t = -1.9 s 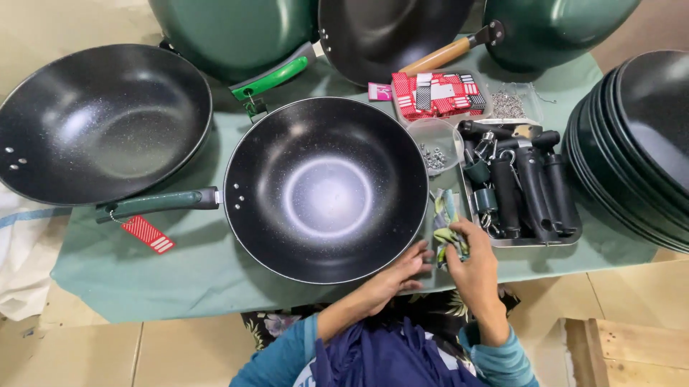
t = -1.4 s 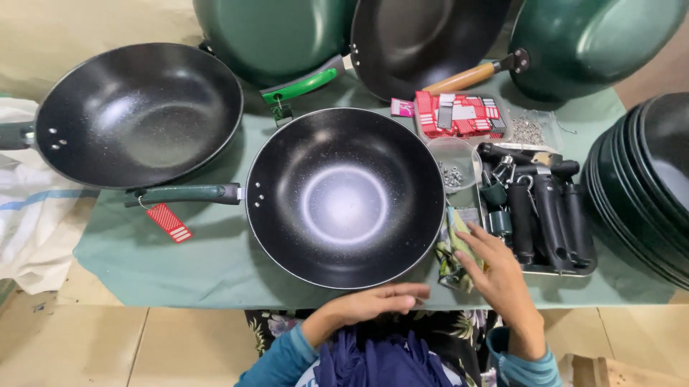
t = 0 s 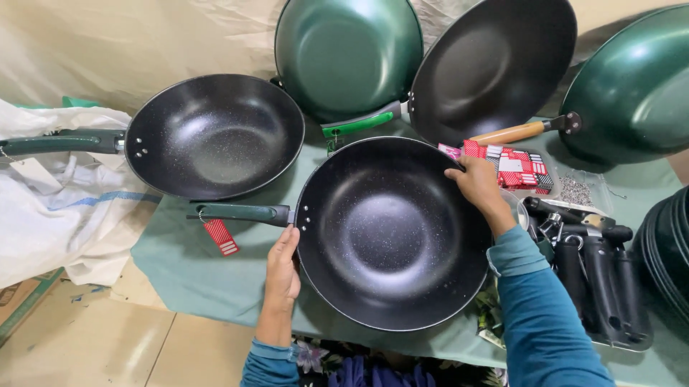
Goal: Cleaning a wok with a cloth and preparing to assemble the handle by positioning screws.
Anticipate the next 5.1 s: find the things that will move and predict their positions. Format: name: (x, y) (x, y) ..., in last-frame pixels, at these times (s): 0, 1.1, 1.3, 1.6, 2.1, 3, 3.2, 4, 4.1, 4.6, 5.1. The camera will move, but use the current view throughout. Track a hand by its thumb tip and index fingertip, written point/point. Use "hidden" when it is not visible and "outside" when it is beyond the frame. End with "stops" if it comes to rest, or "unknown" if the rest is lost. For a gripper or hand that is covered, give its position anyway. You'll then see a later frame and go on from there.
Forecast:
green wok with red tag: (394, 233) (398, 195) (402, 190) (408, 179) (412, 169) (402, 253) (397, 261) (386, 243) stops
green patterned cloth: (488, 312) (488, 312) (488, 312) (488, 312) (488, 312) (488, 312) (488, 312) (488, 312) (488, 312) (488, 312) (517, 294)
left hand: (291, 233)/(295, 224) (296, 214)/(295, 197) (297, 207)/(296, 188) (300, 195)/(301, 181) (293, 183)/(307, 169) (281, 214)/(300, 210) (288, 221)/(298, 222) (285, 251)/(279, 243) (293, 254)/(283, 245) (315, 263)/(294, 244) (413, 291)/(426, 282)
right hand: (447, 173)/(453, 165) (483, 144)/(486, 145) (494, 144)/(498, 141) (510, 138)/(513, 140) (515, 154)/(521, 155) (517, 334)/(512, 300) (497, 337)/(498, 314) (454, 309)/(458, 303) (452, 308)/(458, 301) (483, 320)/(495, 298) (535, 323)/(537, 299)

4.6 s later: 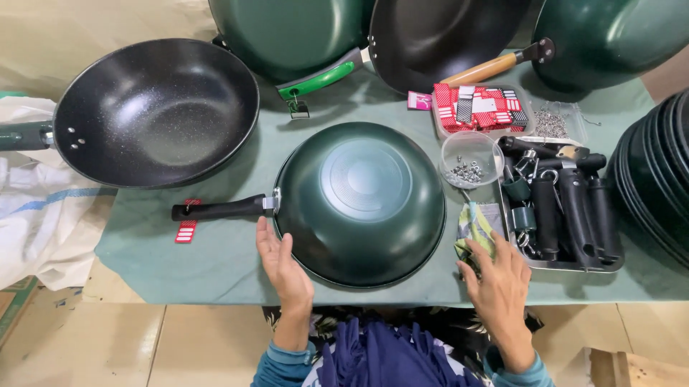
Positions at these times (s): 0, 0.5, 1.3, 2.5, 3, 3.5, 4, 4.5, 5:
green patterned cloth: (475, 233) (485, 239) (244, 216) (226, 218) (214, 217) (222, 207) (222, 218) (290, 218) (290, 147)
left hand: (285, 236)/(261, 220) (383, 250)/(394, 239) (235, 230)/(230, 220) (238, 231)/(221, 222) (237, 231)/(219, 223) (236, 232)/(217, 224) (213, 231)/(201, 218) (305, 255)/(280, 224) (297, 155)/(284, 144)
right hand: (460, 266)/(470, 243) (507, 262)/(507, 239) (281, 204)/(254, 205) (252, 205)/(236, 217) (241, 211)/(218, 219) (244, 204)/(231, 199) (245, 209)/(232, 204) (362, 180)/(348, 158) (394, 180)/(389, 159)

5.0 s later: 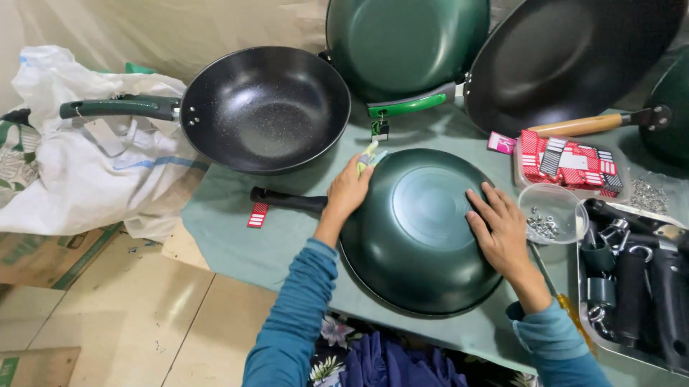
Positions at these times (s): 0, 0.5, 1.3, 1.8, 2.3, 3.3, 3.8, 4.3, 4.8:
green patterned cloth: (368, 159) (399, 192) (430, 193) (420, 147) (448, 179) (466, 167) (459, 163) (448, 190) (487, 226)
left hand: (372, 168)/(360, 155) (399, 218)/(394, 190) (435, 224)/(437, 194) (422, 150)/(419, 144) (451, 209)/(447, 179) (467, 188)/(462, 168) (461, 180)/(452, 168) (435, 195)/(431, 175) (409, 215)/(406, 189)
right hand: (470, 215)/(470, 192) (471, 223)/(467, 202) (471, 220)/(472, 197) (472, 220)/(474, 198) (487, 217)/(492, 193) (490, 220)/(501, 192) (497, 220)/(510, 194) (436, 190)/(457, 185) (501, 237)/(488, 211)

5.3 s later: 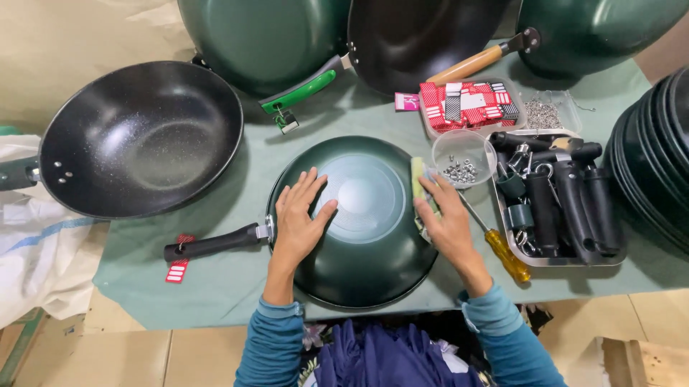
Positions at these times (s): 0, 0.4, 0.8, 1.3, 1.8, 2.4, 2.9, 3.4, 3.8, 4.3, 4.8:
green patterned cloth: (424, 191) (390, 217) (357, 150) (389, 162) (323, 212) (294, 186) (334, 262) (308, 257) (408, 215) (370, 229) (399, 170)
left hand: (337, 202)/(327, 177) (320, 194)/(323, 175) (299, 180)/(296, 161) (288, 162)/(290, 149) (300, 142)/(301, 132) (309, 128)/(303, 120) (315, 135)/(304, 126) (323, 143)/(308, 127) (323, 147)/(311, 130) (327, 153)/(314, 134) (329, 156)/(315, 137)
right hand: (416, 201)/(421, 178) (389, 244)/(383, 223) (346, 175)/(346, 154) (386, 187)/(382, 165) (332, 251)/(317, 227) (284, 233)/(283, 202) (351, 295)/(332, 286) (319, 291)/(307, 281) (409, 244)/(400, 230) (366, 266)/(356, 253) (396, 190)/(391, 177)

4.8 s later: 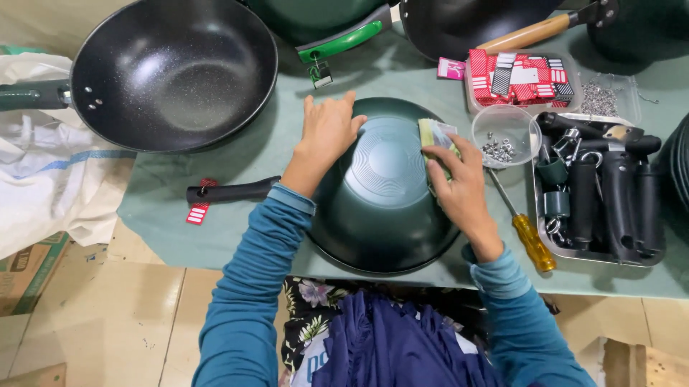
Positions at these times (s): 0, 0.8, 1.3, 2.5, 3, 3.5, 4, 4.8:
green patterned cloth: (437, 141) (395, 113) (405, 112) (368, 168) (409, 116) (398, 136) (359, 172) (317, 153)
left hand: (361, 119)/(350, 97) (344, 107)/(342, 94) (336, 109)/(339, 99) (337, 113)/(337, 99) (336, 113)/(334, 99) (333, 111)/(334, 99) (349, 154)/(340, 123) (323, 141)/(306, 121)
right hand: (431, 161)/(427, 147) (378, 146)/(380, 127) (392, 141)/(392, 120) (360, 207)/(357, 182) (384, 150)/(392, 126) (386, 171)/(385, 147) (358, 156)/(359, 112) (400, 146)/(398, 129)

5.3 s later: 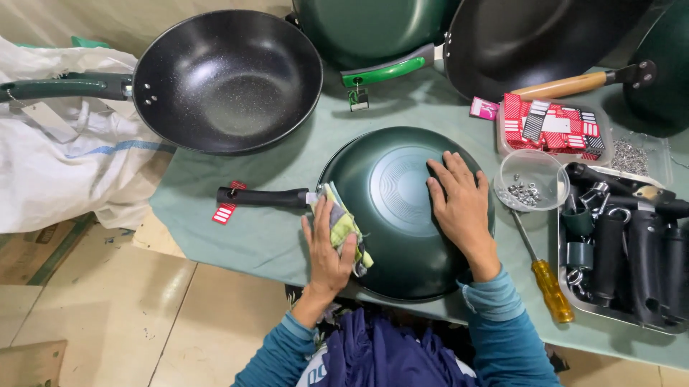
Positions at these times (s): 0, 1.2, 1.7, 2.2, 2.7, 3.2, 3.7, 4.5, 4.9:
green patterned cloth: (344, 227) (347, 168) (376, 161) (385, 160) (385, 136) (415, 147) (406, 139) (427, 156) (411, 132)
left hand: (355, 235)/(331, 202) (351, 154)/(337, 140) (386, 151)/(364, 129) (407, 165)/(377, 132) (397, 119)/(377, 114) (434, 154)/(410, 119) (419, 128)/(393, 112) (431, 145)/(440, 125) (388, 108)/(401, 94)
right hand: (430, 179)/(429, 163) (429, 182)/(429, 164) (429, 184)/(429, 165) (429, 183)/(430, 165) (426, 184)/(429, 165) (430, 184)/(439, 154) (434, 180)/(446, 150) (438, 177)/(449, 149) (405, 149)/(409, 133)

